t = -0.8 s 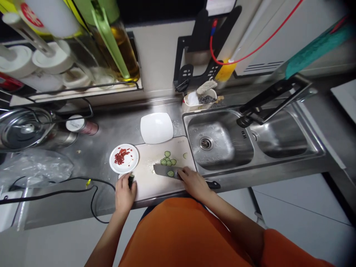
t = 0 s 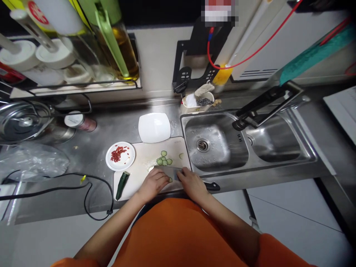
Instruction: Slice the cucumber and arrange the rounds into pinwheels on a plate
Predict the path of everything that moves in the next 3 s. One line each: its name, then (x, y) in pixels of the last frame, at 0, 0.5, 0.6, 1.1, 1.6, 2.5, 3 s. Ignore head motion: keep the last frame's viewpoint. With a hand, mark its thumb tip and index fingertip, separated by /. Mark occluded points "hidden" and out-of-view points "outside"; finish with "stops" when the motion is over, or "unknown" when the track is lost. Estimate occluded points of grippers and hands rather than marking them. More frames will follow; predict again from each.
kitchen knife: (174, 174) (167, 173) (167, 173) (162, 172) (160, 171) (167, 177) (168, 176)
round cucumber slice: (169, 179) (149, 163) (150, 162) (149, 163) (149, 162) (150, 162) (141, 163)
left hand: (168, 182)/(172, 180) (150, 162)/(150, 162) (149, 162)/(149, 162) (149, 165)/(148, 161) (148, 165)/(148, 161) (148, 165)/(148, 164) (138, 166)/(139, 164)
right hand: (184, 177)/(179, 175) (175, 179)/(174, 180) (174, 179)/(173, 179) (173, 181)/(168, 176) (171, 181)/(165, 176) (180, 187)/(174, 183) (183, 188)/(175, 183)

